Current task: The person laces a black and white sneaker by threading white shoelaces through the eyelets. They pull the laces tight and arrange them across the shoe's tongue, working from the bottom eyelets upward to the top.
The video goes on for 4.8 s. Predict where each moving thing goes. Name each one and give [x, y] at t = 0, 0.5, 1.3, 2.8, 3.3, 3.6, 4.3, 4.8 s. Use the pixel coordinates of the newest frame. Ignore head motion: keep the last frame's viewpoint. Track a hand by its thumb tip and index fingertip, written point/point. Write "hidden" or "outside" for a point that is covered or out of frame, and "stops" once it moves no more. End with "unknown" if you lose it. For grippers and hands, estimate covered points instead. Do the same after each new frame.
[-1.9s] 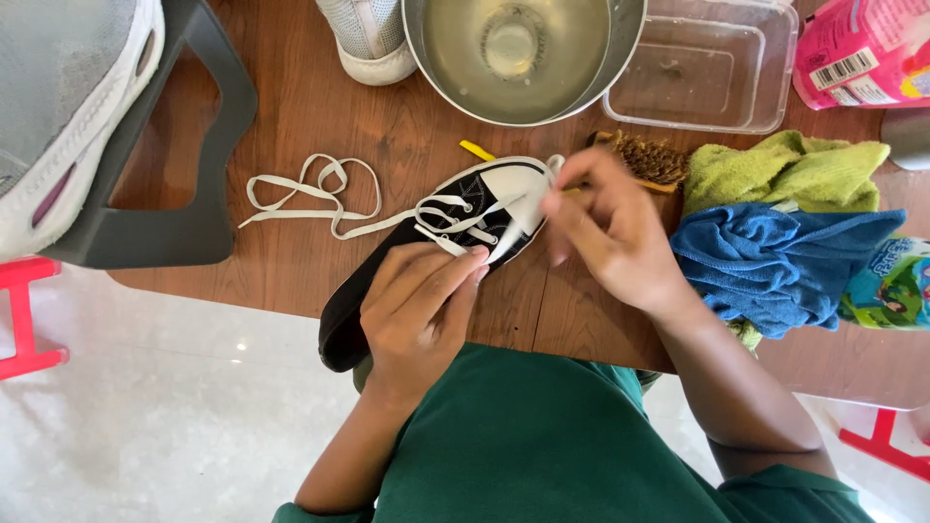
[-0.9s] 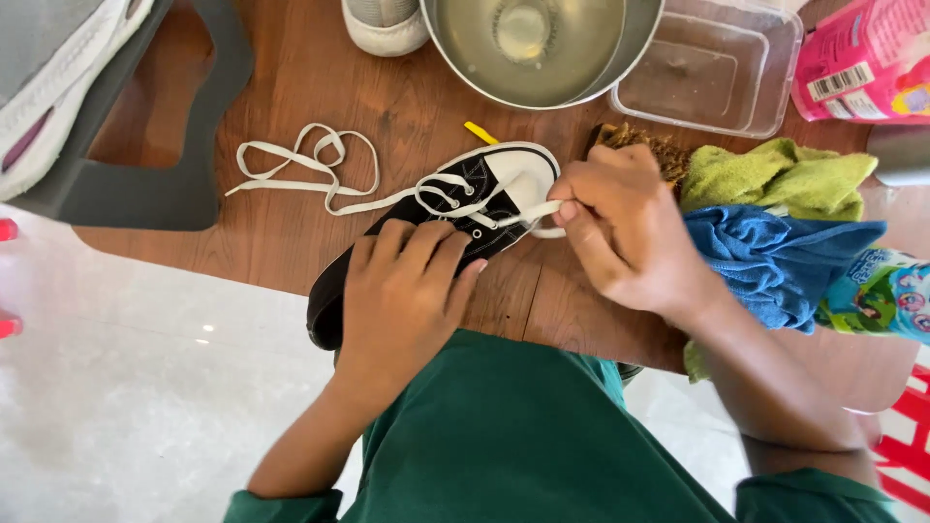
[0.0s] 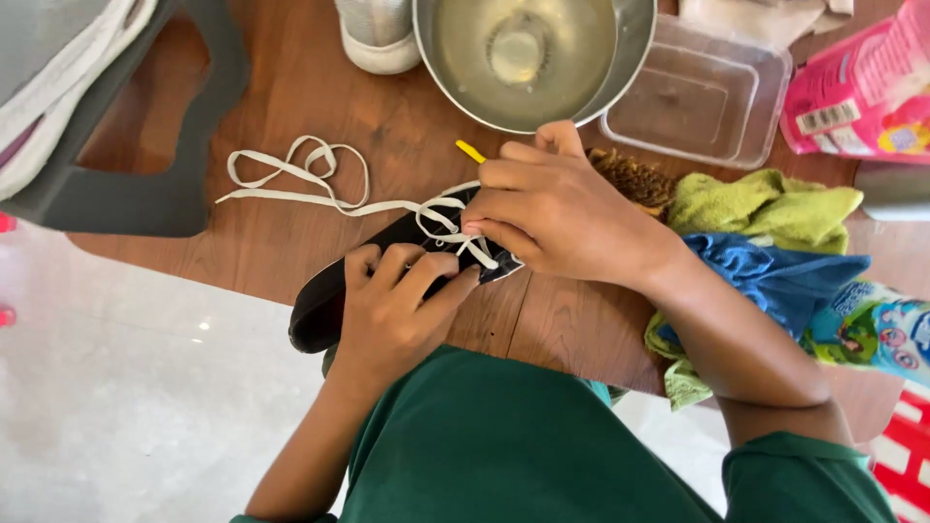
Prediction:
black and white sneaker: [414, 259] [413, 262] [409, 260] [432, 253] [434, 255] stops
white shoelace: [429, 212] [429, 209] [424, 203] [439, 212] [449, 221] stops
left hand: [451, 259]/[473, 272] [470, 284]/[451, 315] [463, 284]/[460, 301] [461, 264]/[466, 275] [457, 269]/[471, 294] [463, 266]/[471, 293] [463, 276]/[467, 307] [459, 266]/[470, 302]
right hand: [463, 226]/[480, 230] [467, 265]/[482, 259] [460, 281]/[477, 276] [494, 313]/[509, 311] [486, 289]/[480, 305] [505, 345]/[524, 372] [499, 317]/[491, 323] [509, 332]/[510, 349]

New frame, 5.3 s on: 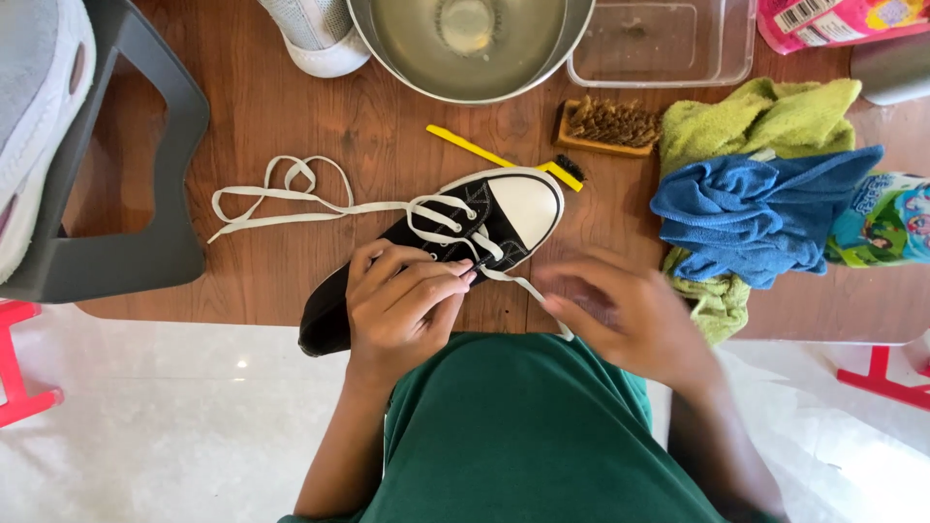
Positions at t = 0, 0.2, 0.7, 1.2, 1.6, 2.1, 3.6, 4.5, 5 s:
black and white sneaker: [433, 250] [432, 251] [433, 248] [433, 250] [431, 252] [441, 268] stops
white shoelace: [436, 218] [434, 218] [450, 219] [452, 225] [450, 225] [454, 227] [456, 231] [460, 232] [444, 229]
left hand: [461, 257]/[466, 292] [462, 260]/[467, 295] [459, 258]/[465, 294] [466, 266]/[470, 298] [461, 260]/[473, 288] [436, 234]/[434, 206] [440, 234]/[432, 230] [427, 224]/[412, 241] [407, 319]/[424, 278]
right hand: [546, 309]/[536, 285] [497, 285]/[491, 279] [564, 334]/[586, 337] [502, 287]/[492, 278] [504, 285]/[503, 294] [516, 274]/[521, 290] [516, 251]/[523, 267] [515, 253]/[521, 272] [519, 245]/[519, 249]

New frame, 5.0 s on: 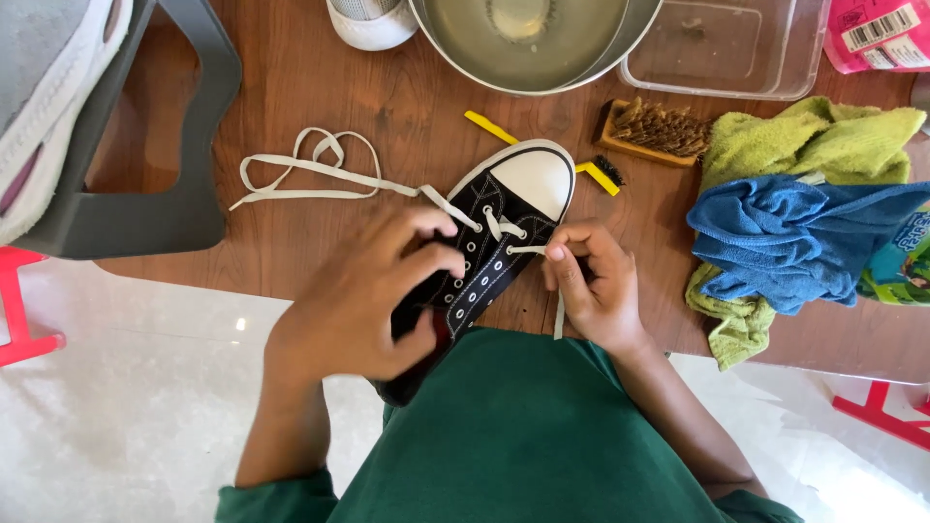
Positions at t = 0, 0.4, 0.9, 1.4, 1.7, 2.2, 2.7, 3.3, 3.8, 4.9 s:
black and white sneaker: [477, 261] [468, 267] [468, 271] [468, 271] [468, 271] [457, 281] [464, 271] [455, 270] stops
white shoelace: [480, 225] [474, 224] [463, 247] [423, 278] [423, 282] [445, 281] [440, 273] [452, 236] [448, 227] [440, 225]
left hand: [432, 313]/[454, 273] [427, 268]/[432, 267] [493, 355]/[498, 302] [486, 359]/[480, 361] [448, 318]/[443, 330] [416, 306]/[443, 296] [431, 280]/[447, 252] [429, 251]/[436, 231] [426, 241]/[433, 244] [363, 212]/[374, 220]
right hand: [553, 248]/[551, 252] [593, 260]/[589, 251] [512, 328]/[529, 272] [500, 364]/[493, 270] [620, 453]/[617, 452] [581, 396]/[572, 384] [502, 272]/[494, 295] [536, 219]/[544, 246] [463, 242]/[481, 254] [474, 248]/[474, 254]

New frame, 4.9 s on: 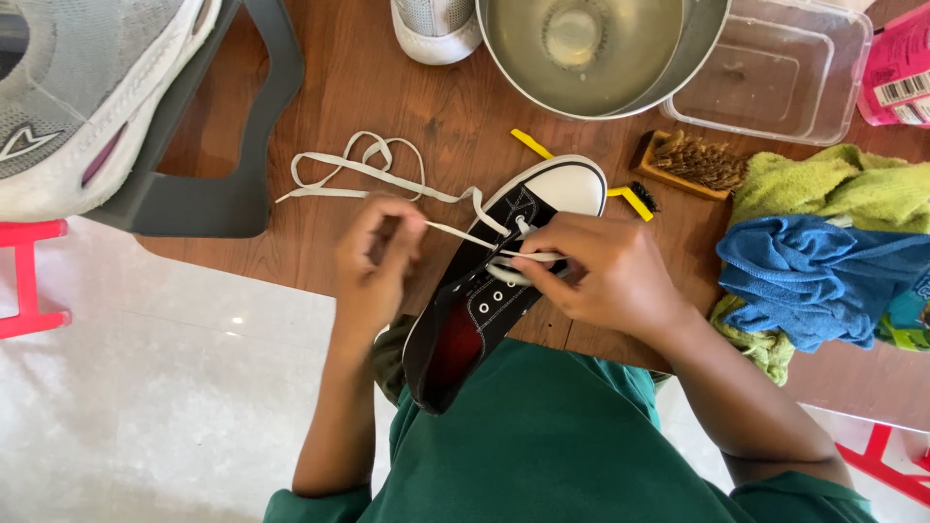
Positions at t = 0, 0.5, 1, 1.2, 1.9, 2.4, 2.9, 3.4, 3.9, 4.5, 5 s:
black and white sneaker: [491, 276] [492, 277] [490, 278] [490, 278] [489, 278] [492, 277] [497, 275] [497, 278] [498, 277] [492, 285] [504, 292]
white shoelace: [488, 232] [498, 236] [496, 237] [491, 236] [489, 239] [500, 232] [496, 231] [497, 229] [494, 226] [494, 230] [523, 199]
left hand: [416, 214]/[423, 222] [494, 259]/[501, 246] [459, 242]/[463, 243] [409, 224]/[405, 229] [440, 244]/[435, 253] [491, 257]/[489, 250] [418, 213]/[406, 214] [464, 242]/[449, 258] [448, 218]/[441, 253] [481, 215]/[501, 200] [549, 287]/[562, 284]
right hand: [520, 256]/[520, 262] [524, 257]/[515, 264] [554, 271]/[549, 266] [580, 281]/[574, 275] [540, 244]/[517, 233] [543, 239]/[523, 234] [548, 239]/[527, 236] [531, 249]/[528, 248] [530, 239]/[522, 241] [530, 236]/[518, 232] [547, 271]/[524, 240]

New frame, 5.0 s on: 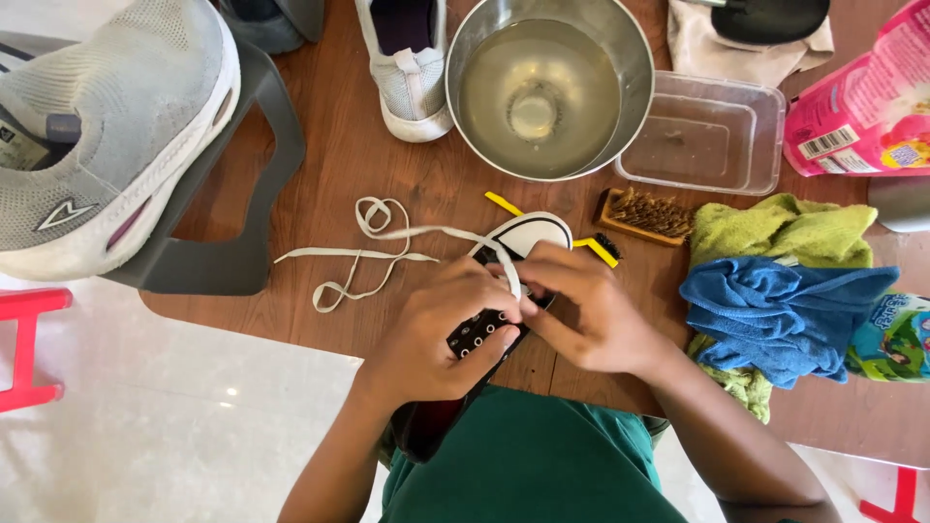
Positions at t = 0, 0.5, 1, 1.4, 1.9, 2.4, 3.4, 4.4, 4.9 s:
black and white sneaker: [477, 331] [496, 341] [521, 345] [521, 345] [521, 345] [521, 345] [492, 325] [459, 317] [459, 310]
white shoelace: [491, 250] [509, 297] [494, 300] [512, 287] [552, 297] [544, 312] [512, 310] [495, 313] [499, 314]
left hand: [516, 325]/[527, 322] [501, 314]/[510, 294] [512, 331]/[514, 352] [556, 368]/[526, 375] [545, 305]/[551, 298] [546, 314]/[536, 328] [478, 400]/[474, 350] [458, 336]/[471, 350] [460, 322]/[478, 331]
right hand: [519, 314]/[496, 287] [598, 332]/[594, 342] [520, 384]/[507, 374] [635, 327]/[536, 262] [559, 424]/[551, 436] [601, 362]/[581, 367] [765, 259]/[751, 263] [501, 320]/[491, 318] [495, 307]/[486, 315]

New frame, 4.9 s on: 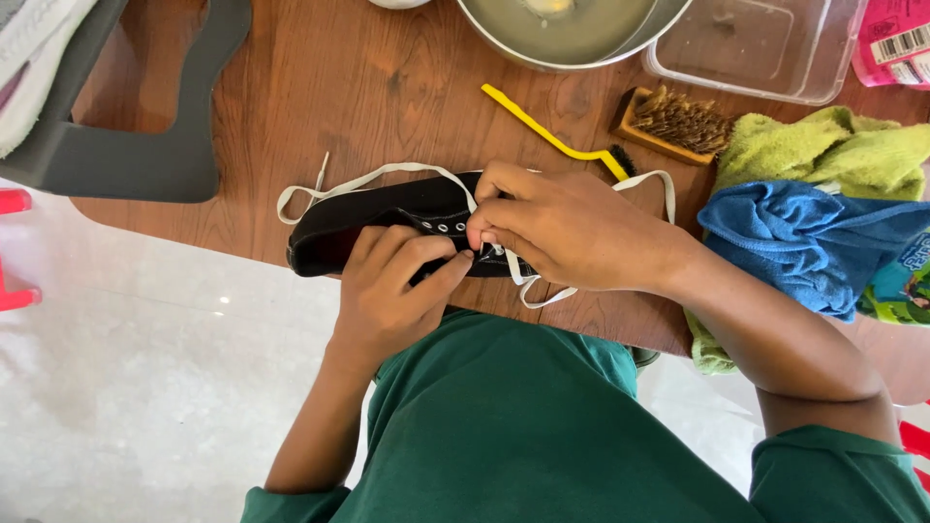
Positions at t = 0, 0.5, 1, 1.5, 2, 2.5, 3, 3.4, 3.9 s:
black and white sneaker: [443, 232] [442, 227] [438, 229] [435, 231] [461, 225] [475, 233] stops
white shoelace: [491, 238] [496, 237] [494, 232] [488, 233] [510, 225] [521, 228] [510, 224] stops
left hand: [445, 246]/[466, 256] [447, 253]/[471, 265] [458, 246]/[462, 260] [463, 248]/[466, 248] [469, 250]/[469, 252] [476, 243]/[473, 245] stops
right hand: [487, 229]/[476, 238] [479, 224]/[504, 236] [483, 224]/[472, 225] [503, 233]/[480, 217] [482, 268]/[499, 265] [526, 394]/[553, 398] [488, 264]/[496, 258] [581, 338]/[587, 329] [514, 310]/[526, 317]

